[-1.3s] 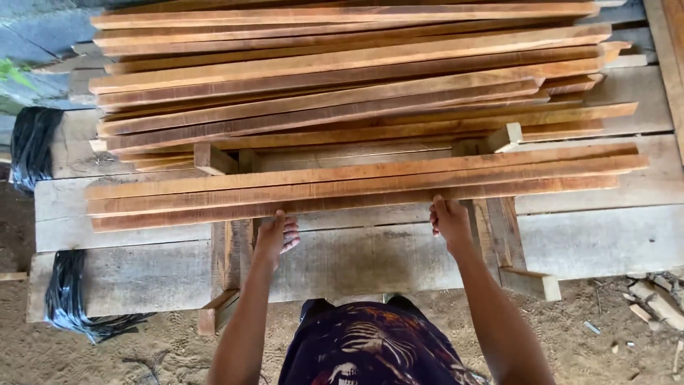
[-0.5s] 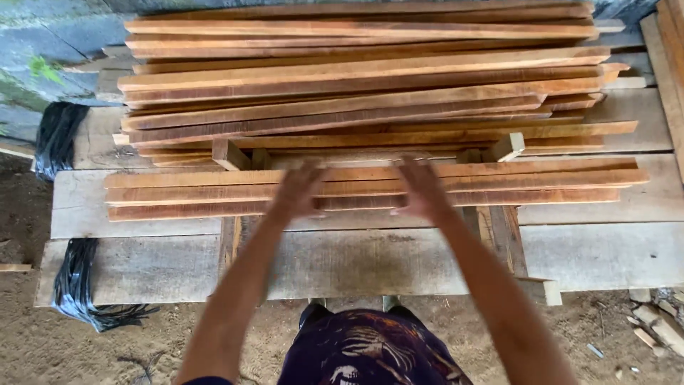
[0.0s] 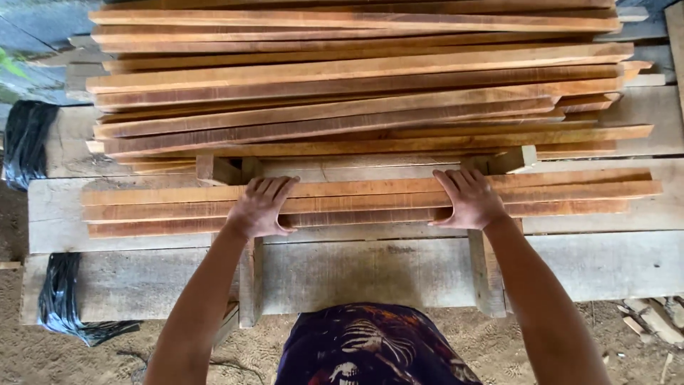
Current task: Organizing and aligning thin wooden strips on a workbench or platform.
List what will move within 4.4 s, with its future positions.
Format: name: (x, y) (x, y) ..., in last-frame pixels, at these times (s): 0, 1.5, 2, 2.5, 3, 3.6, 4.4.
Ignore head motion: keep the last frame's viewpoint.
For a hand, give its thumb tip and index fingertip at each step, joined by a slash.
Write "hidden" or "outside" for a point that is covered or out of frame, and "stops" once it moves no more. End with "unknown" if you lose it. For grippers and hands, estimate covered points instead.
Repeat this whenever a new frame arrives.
light orange wooden strip: (359, 67) (359, 67) (359, 67) (357, 63) (369, 72) (361, 156) (366, 241)
left hand: (294, 224)/(298, 177) (328, 177)/(317, 184) (285, 93)/(283, 85) (321, 81)/(295, 55) (301, 88)/(287, 54) (289, 169)/(274, 155) (310, 251)/(308, 236)
right hand: (434, 219)/(433, 171) (393, 169)/(410, 186) (426, 92)/(432, 75) (399, 65)/(412, 34) (423, 80)/(442, 49) (437, 163)/(448, 140) (416, 252)/(421, 236)

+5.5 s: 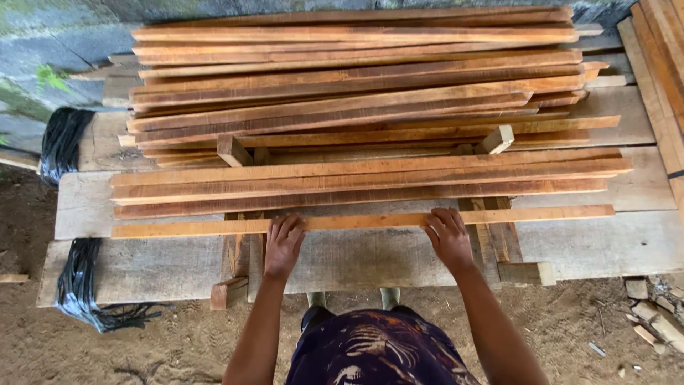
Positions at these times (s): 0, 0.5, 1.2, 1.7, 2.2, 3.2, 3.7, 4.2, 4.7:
light orange wooden strip: (363, 221) (362, 203) (366, 198) (366, 196) (366, 194) (366, 194) (367, 194) (366, 201) (366, 201)
left hand: (307, 231)/(306, 223) (292, 214)/(297, 209) (295, 208)/(297, 204) (312, 204)/(306, 184) (315, 188)/(295, 163) (298, 207)/(306, 156) (342, 201)/(331, 158) (350, 185)/(338, 159) (330, 154)/(322, 169)
right hand: (424, 225)/(426, 219) (431, 201)/(430, 198) (426, 198)/(426, 194) (417, 192)/(432, 172) (409, 184)/(423, 153) (426, 201)/(411, 151) (393, 202)/(393, 148) (371, 171)/(377, 157) (365, 149)/(382, 168)

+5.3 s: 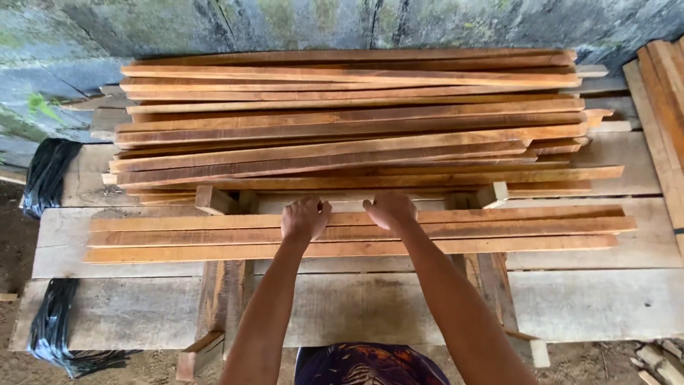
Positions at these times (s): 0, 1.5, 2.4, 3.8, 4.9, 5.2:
dark reddish-brown wooden strip: (323, 163) (317, 154) (350, 248) (357, 268) (356, 244) (355, 241)
left hand: (327, 206)/(317, 212) (298, 156)/(289, 153) (303, 257)/(299, 243) (323, 272)/(304, 269) (298, 257)/(291, 235) (298, 252)/(290, 222)
right hand: (363, 205)/(380, 217) (400, 156)/(405, 147) (428, 254)/(427, 241) (413, 281)/(423, 261) (417, 254)/(423, 240) (412, 250)/(425, 215)

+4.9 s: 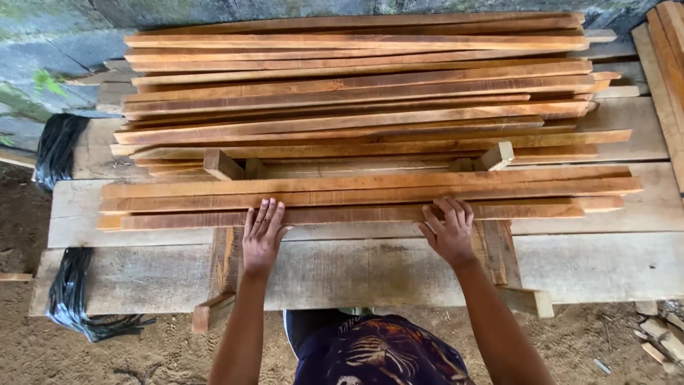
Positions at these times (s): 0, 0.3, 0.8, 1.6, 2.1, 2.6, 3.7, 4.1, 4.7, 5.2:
dark reddish-brown wooden strip: (353, 215) (352, 213) (351, 219) (351, 213) (350, 211) (348, 209) (349, 202) (341, 196) (343, 192) (343, 186)
left hand: (292, 226)/(284, 203) (293, 222)/(283, 190) (302, 232)/(296, 177) (295, 232)/(293, 178) (297, 230)/(293, 176) (297, 227)/(294, 171) (329, 223)/(334, 173) (291, 213)/(284, 161) (304, 211)/(303, 157) (305, 206)/(304, 155)
right hand: (415, 222)/(422, 208) (410, 217)/(423, 179) (403, 227)/(401, 174) (400, 228)/(401, 176) (400, 227)/(399, 172) (401, 226)/(402, 174) (405, 219)/(408, 164) (404, 208)/(402, 156) (404, 209)/(404, 155) (405, 202)/(404, 152)

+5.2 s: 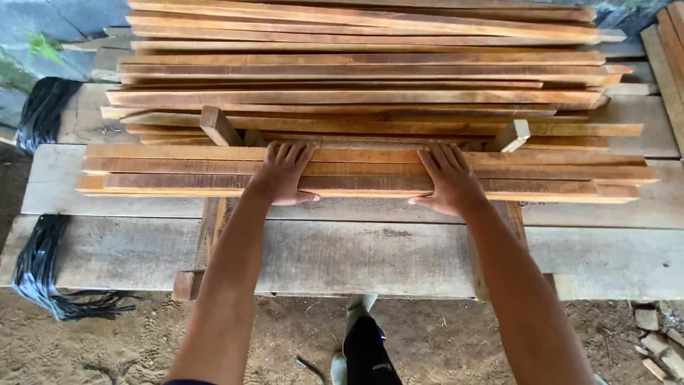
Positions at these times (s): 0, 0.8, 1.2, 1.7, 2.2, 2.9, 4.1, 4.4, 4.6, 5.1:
left hand: (310, 198)/(314, 145) (358, 203)/(375, 161) (373, 203)/(378, 161) (372, 211)/(385, 172) (424, 208)/(435, 158) (454, 200)/(467, 159) (456, 199)/(455, 144) (444, 198)/(452, 149) (380, 200)/(380, 147) (359, 200)/(359, 148)
right hand: (414, 201)/(417, 149) (431, 210)/(424, 161) (437, 209)/(429, 165) (445, 215)/(434, 163) (460, 211)/(449, 163) (521, 200)/(531, 150) (464, 199)/(470, 148) (468, 198)/(469, 148) (470, 199)/(474, 148) (464, 203)/(472, 147)

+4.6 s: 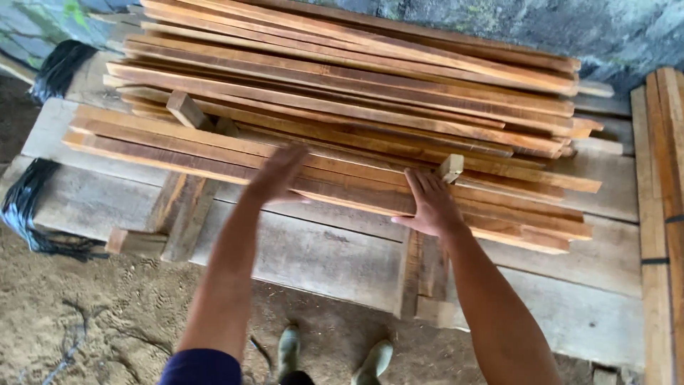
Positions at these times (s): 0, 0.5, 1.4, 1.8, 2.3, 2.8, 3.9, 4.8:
left hand: (306, 202)/(314, 150) (291, 199)/(299, 148) (282, 192)/(288, 141) (227, 180)/(237, 138) (218, 182)/(228, 142) (222, 183)/(228, 141) (162, 169)/(166, 119) (156, 165)/(150, 120)
right hand: (398, 220)/(407, 170) (393, 224)/(411, 170) (292, 196)/(298, 144) (294, 198)/(296, 143) (287, 201)/(295, 149) (239, 191)/(247, 137) (217, 182)/(230, 133) (215, 181)/(231, 132)

